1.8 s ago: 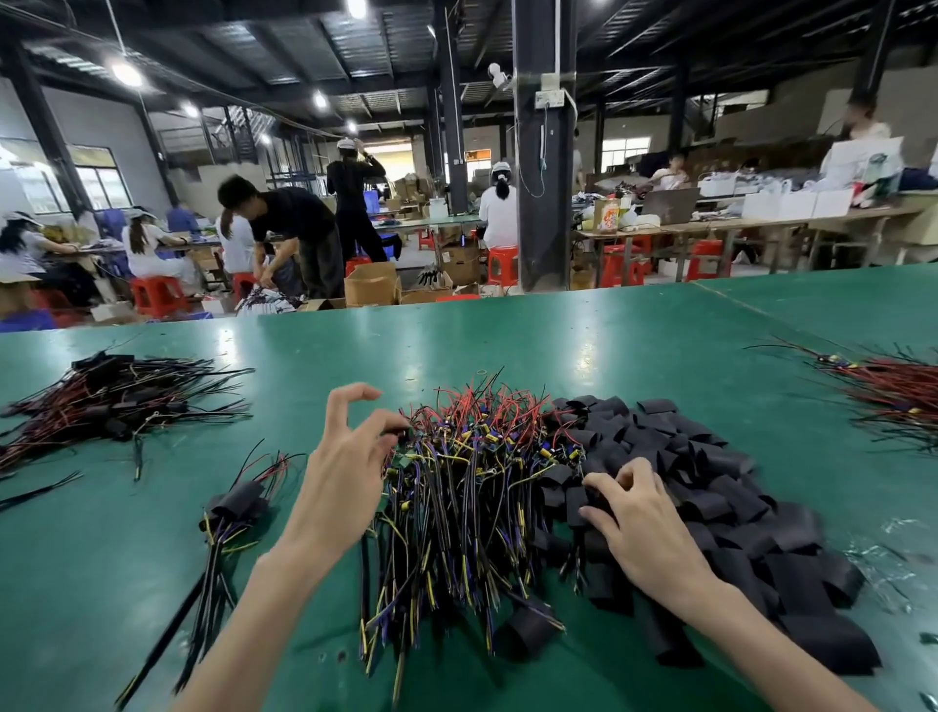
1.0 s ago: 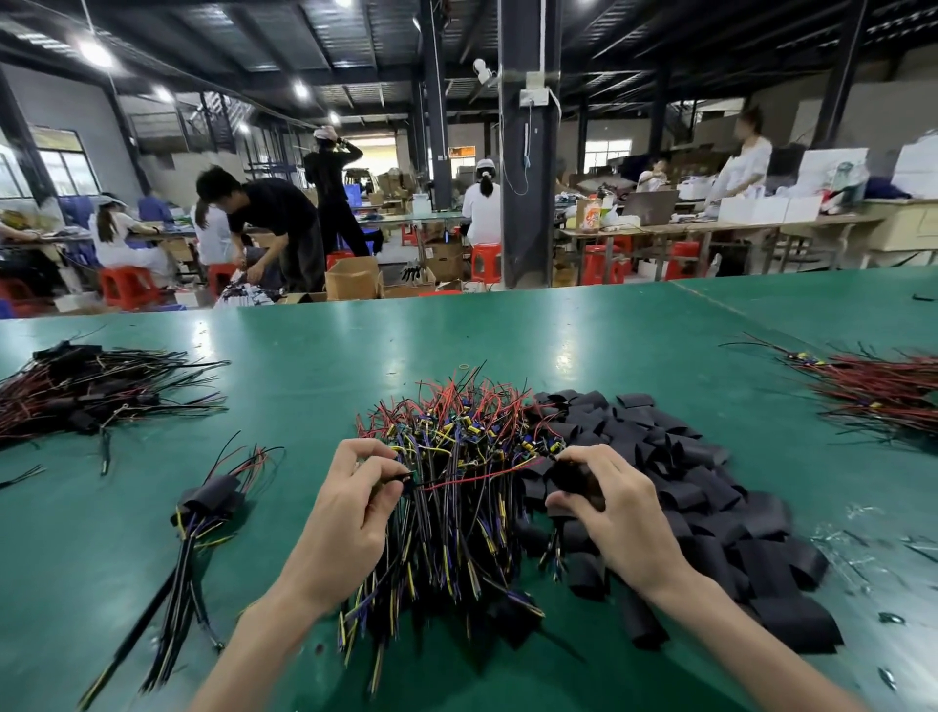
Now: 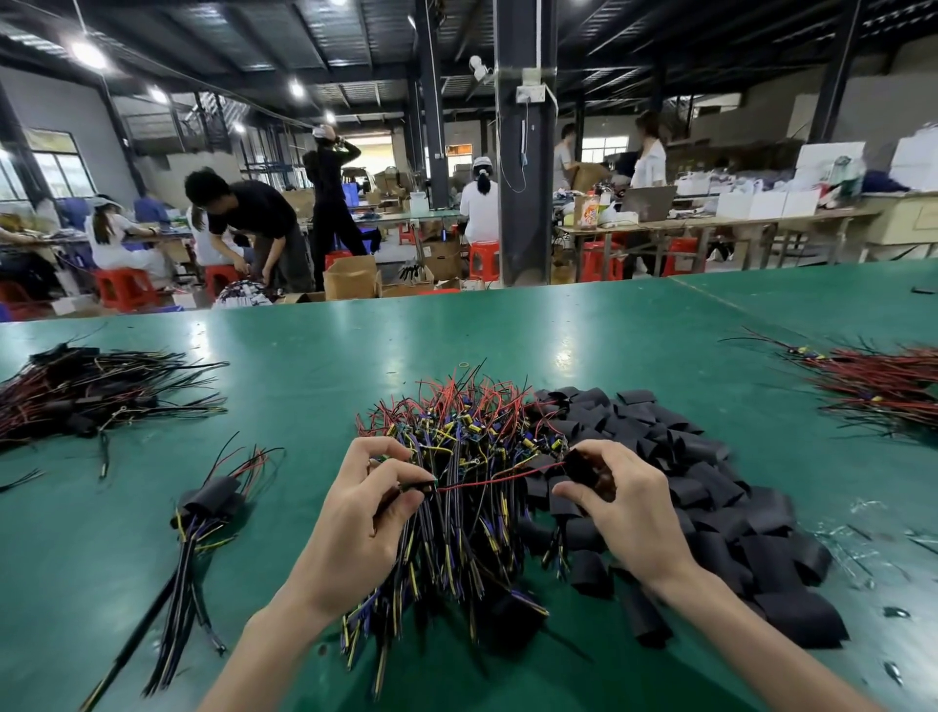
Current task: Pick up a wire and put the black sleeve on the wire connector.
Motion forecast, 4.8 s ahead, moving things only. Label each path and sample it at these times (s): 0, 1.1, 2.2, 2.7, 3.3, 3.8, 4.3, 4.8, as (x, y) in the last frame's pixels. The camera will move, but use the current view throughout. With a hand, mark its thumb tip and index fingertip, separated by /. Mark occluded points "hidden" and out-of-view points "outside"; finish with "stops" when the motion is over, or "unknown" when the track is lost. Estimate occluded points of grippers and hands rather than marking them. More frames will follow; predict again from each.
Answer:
wire with connector and red lead: (421, 487) (467, 512) (470, 538) (474, 532) (471, 532) (456, 537) (172, 518) (163, 553)
black sleeve: (582, 468) (510, 512) (502, 539) (505, 530) (501, 534) (488, 535) (187, 489) (177, 495)
left hand: (413, 495)/(432, 483) (467, 514)/(485, 510) (483, 529)/(482, 529) (479, 532)/(469, 506) (481, 530)/(472, 507) (471, 528)/(470, 500) (178, 502)/(138, 485) (416, 406)/(414, 392)
right hand: (553, 485)/(571, 447) (510, 531)/(499, 485) (494, 556)/(478, 514) (494, 546)/(485, 506) (490, 557)/(477, 508) (484, 559)/(474, 498) (579, 484)/(575, 445) (562, 493)/(550, 467)

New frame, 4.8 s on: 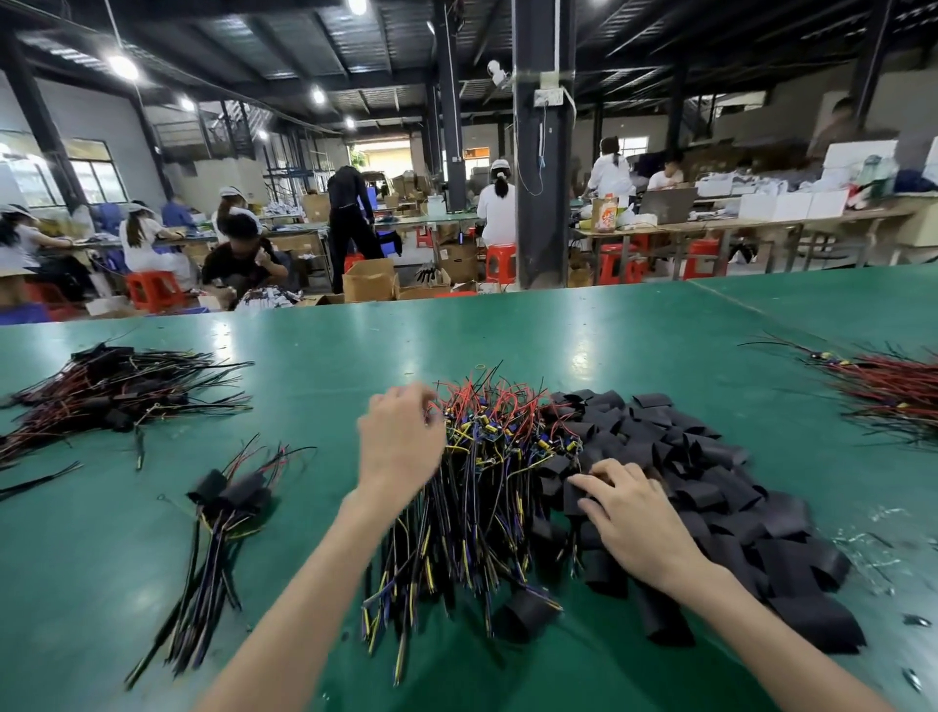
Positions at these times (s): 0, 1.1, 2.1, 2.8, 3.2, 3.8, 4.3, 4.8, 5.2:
wire with connector and red lead: hidden (418, 432) (406, 477) (388, 472) (385, 470) (448, 494) (470, 505) (479, 513) (479, 520)
black sleeve: (577, 496) (556, 496) (566, 482) (572, 474) (563, 474) (547, 487) (515, 512) stops
left hand: (434, 405)/(432, 392) (408, 434)/(427, 427) (434, 476)/(431, 479) (410, 474)/(413, 471) (410, 472)/(409, 465) (466, 510)/(472, 471) (487, 522)/(485, 487) (481, 522)/(495, 496) (487, 527)/(496, 506)
right hand: (577, 493)/(565, 468) (533, 509)/(524, 483) (578, 495)/(555, 461) (563, 492)/(547, 454) (559, 496)/(544, 455) (552, 507)/(540, 466) (523, 538)/(507, 489) stops

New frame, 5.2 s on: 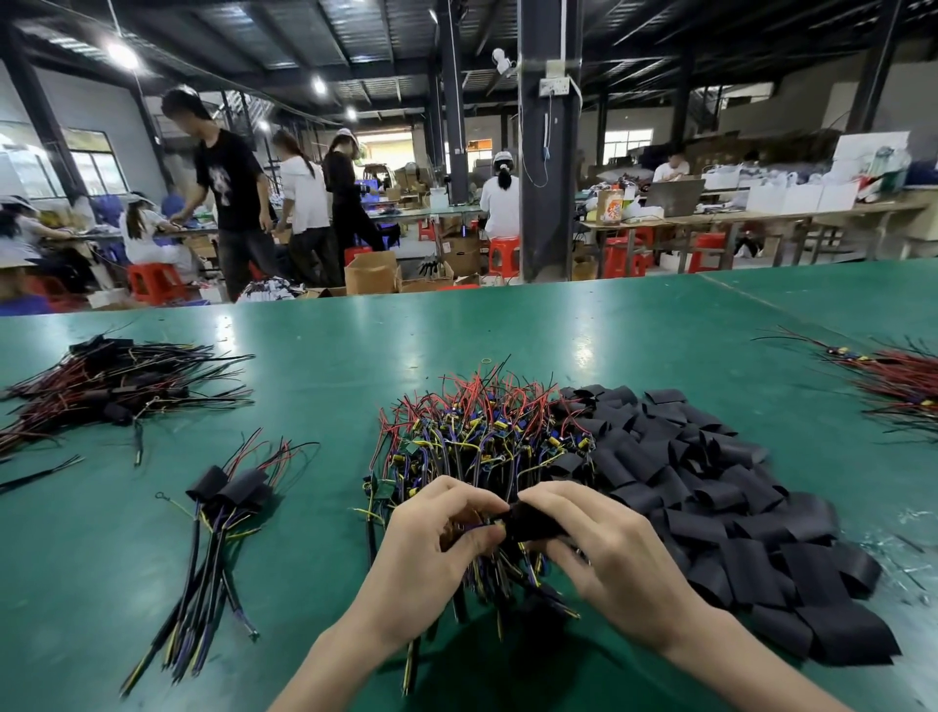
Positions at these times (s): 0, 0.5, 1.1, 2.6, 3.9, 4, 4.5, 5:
wire with connector and red lead: (494, 524) (499, 521) (491, 522) (405, 474) (203, 551) stops
black sleeve: (531, 521) (535, 521) (525, 529) (455, 458) (202, 486) stops
wire with connector and red lead: hidden hidden hidden hidden (492, 390) (498, 358) (431, 457) (421, 476)
black sleeve: hidden hidden hidden hidden (619, 490) (621, 492) (614, 487) (594, 477)
left hand: (500, 529)/(509, 508) (495, 526)/(494, 507) (500, 529)/(497, 497) (425, 473)/(430, 459) (514, 386)/(492, 392) (508, 359)/(496, 359) (423, 472)/(440, 446) (398, 501)/(421, 461)
right hand: (542, 546)/(522, 497) (536, 545)/(519, 498) (529, 550)/(511, 503) (532, 523)/(531, 455) (609, 498)/(600, 460) (607, 500)/(604, 459) (599, 492)/(600, 465) (585, 498)/(577, 459)

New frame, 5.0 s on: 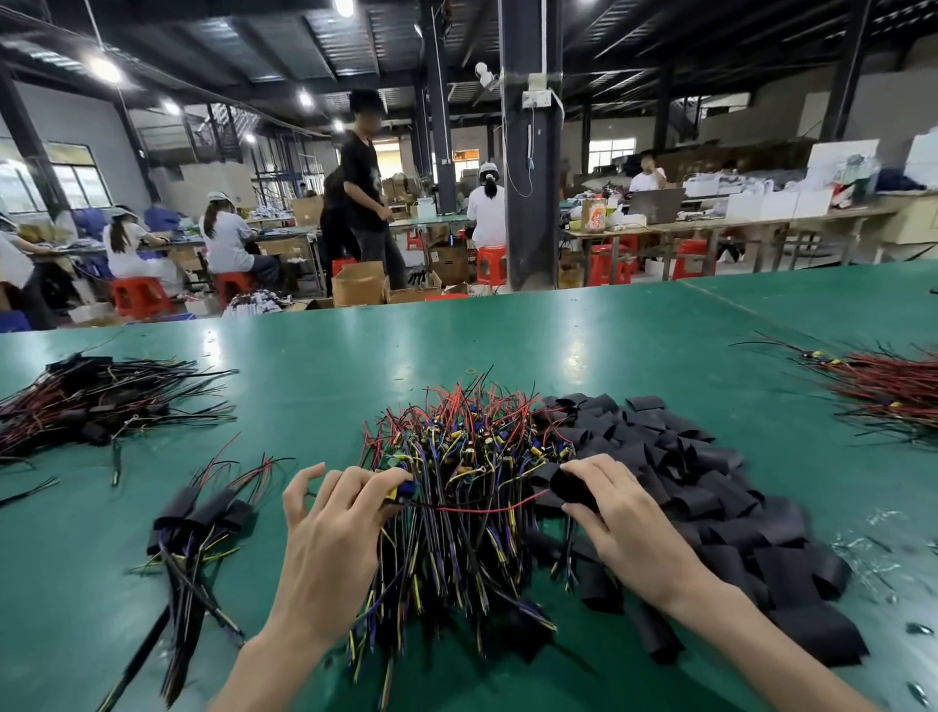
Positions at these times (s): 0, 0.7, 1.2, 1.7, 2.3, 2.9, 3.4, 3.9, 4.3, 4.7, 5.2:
wire with connector and red lead: (400, 492) (410, 502) (400, 495) (425, 501) (469, 525) (478, 532) (478, 545) (476, 552) (475, 554) (212, 447) hidden
black sleeve: (573, 487) (563, 488) (559, 491) (548, 497) (509, 532) (513, 539) (512, 547) (507, 555) (501, 557) (259, 423) (217, 485)
left hand: (378, 517)/(400, 477) (392, 526)/(419, 489) (385, 513)/(404, 483) (419, 516)/(425, 483) (470, 542)/(465, 512) (468, 541)/(474, 506) (478, 544)/(479, 532) (471, 547)/(483, 538) (464, 550)/(477, 547) (230, 443)/(222, 435) (220, 489)/(203, 478)
right hand: (564, 508)/(556, 470) (578, 504)/(546, 474) (583, 504)/(540, 477) (568, 521)/(536, 477) (517, 555)/(500, 501) (508, 563)/(492, 508) (505, 566)/(487, 518) (502, 572)/(481, 522) (495, 577)/(471, 522) (532, 515)/(529, 450) (563, 511)/(562, 466)

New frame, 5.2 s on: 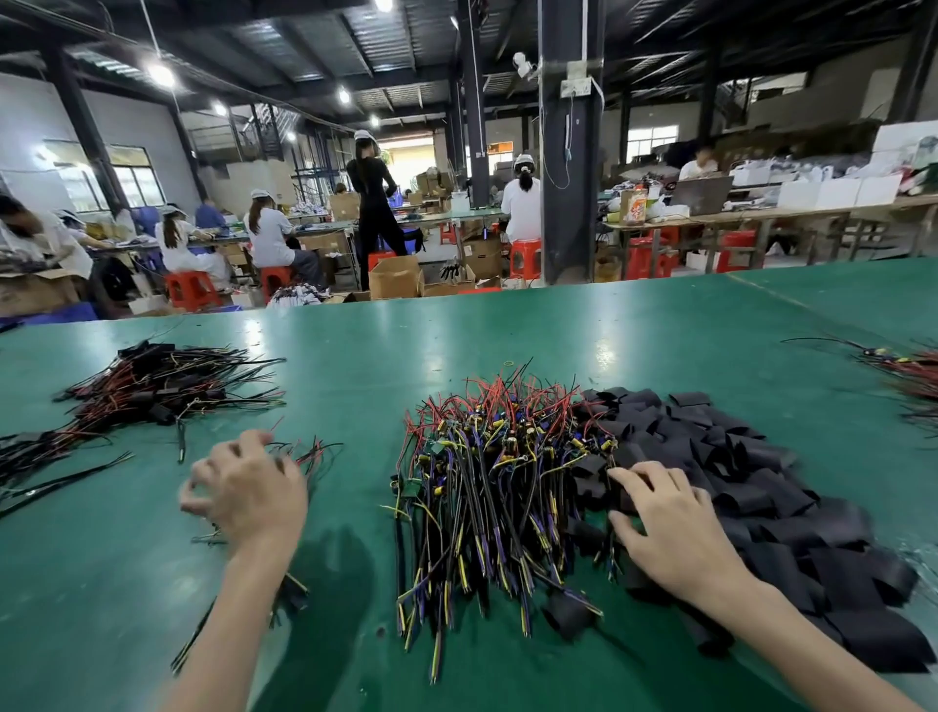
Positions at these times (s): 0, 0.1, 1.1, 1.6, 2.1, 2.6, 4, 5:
wire with connector and red lead: hidden hidden (448, 345) (429, 463) (445, 495) (447, 504) (454, 508) (484, 531)
black sleeve: hidden hidden (577, 513) (590, 500) (601, 489) (596, 496) (584, 499) (557, 529)
left hand: (279, 467)/(264, 456) (352, 430)/(347, 418) (451, 341)/(450, 321) (443, 470)/(445, 460) (456, 501)/(460, 500) (462, 504)/(467, 509) (466, 511)/(467, 503) (500, 544)/(500, 492)
right hand: (607, 502)/(605, 458) (595, 508)/(590, 467) (570, 529)/(553, 488) (574, 521)/(570, 465) (589, 510)/(583, 460) (580, 519)/(563, 476) (580, 527)/(571, 479) (564, 549)/(538, 503)

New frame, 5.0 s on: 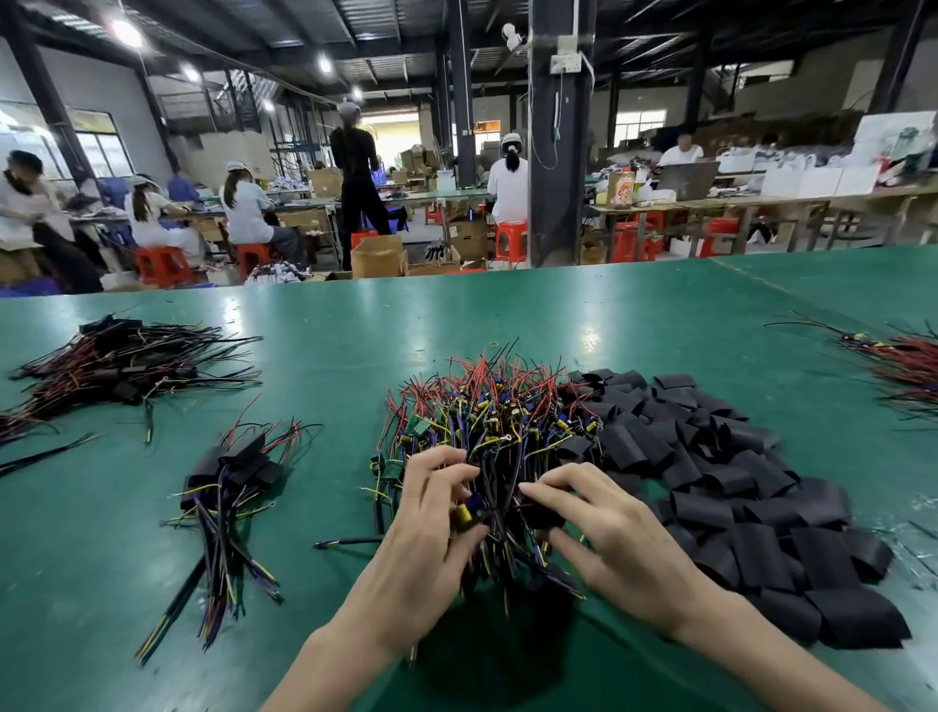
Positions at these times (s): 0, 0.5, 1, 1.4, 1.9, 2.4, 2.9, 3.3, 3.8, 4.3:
wire with connector and red lead: (466, 512) (490, 521) (503, 515) (502, 519) (501, 527) (501, 525) (493, 532) stops
black sleeve: (541, 509) (534, 515) (538, 511) (535, 519) (527, 526) (526, 524) (515, 534) stops
left hand: (482, 525)/(484, 473) (504, 543)/(508, 491) (501, 532)/(503, 500) (498, 536)/(505, 507) (498, 537)/(508, 509) (490, 525)/(472, 481) (495, 527)/(480, 478) (497, 529)/(483, 482) (500, 532)/(493, 489) (501, 534)/(500, 498)
right hand: (547, 530)/(522, 484) (538, 534)/(536, 511) (537, 531)/(544, 511) (532, 540)/(551, 532) (531, 544)/(546, 540) (532, 535)/(549, 535) (523, 544)/(537, 546) (522, 548)/(537, 550) stops

